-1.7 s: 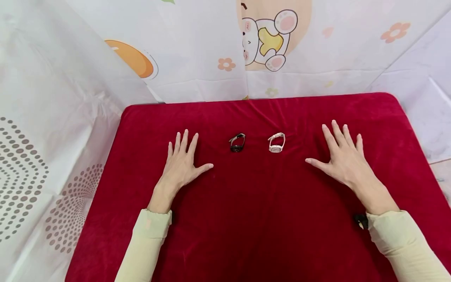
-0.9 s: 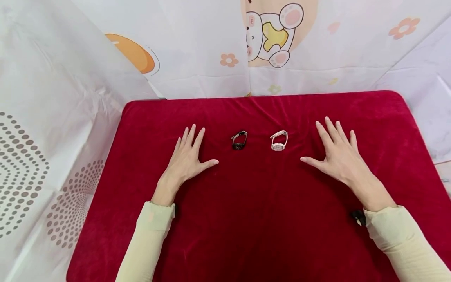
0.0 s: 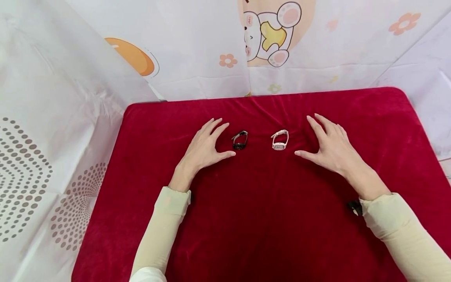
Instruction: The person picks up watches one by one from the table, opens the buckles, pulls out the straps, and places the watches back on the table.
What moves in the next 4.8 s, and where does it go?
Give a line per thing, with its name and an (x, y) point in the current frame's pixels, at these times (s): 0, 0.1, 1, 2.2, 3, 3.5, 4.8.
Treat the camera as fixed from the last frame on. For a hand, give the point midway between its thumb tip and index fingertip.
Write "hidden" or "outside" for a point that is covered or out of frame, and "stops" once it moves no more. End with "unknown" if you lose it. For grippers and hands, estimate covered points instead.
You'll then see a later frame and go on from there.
left hand: (230, 139) (231, 138) (246, 136) (266, 136) (273, 137) (275, 136) (277, 136)
right hand: (303, 135) (302, 135) (296, 136) (289, 138) stops

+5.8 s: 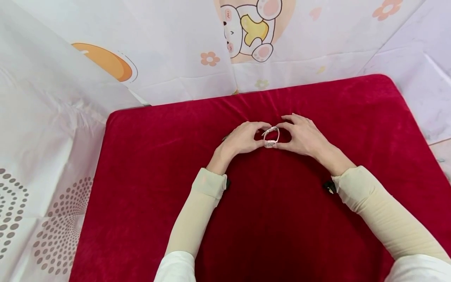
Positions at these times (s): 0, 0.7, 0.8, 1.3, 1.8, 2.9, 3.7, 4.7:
right hand: (276, 137) (275, 137) (275, 137) (276, 137) (275, 136) (275, 127) (276, 129) (272, 128)

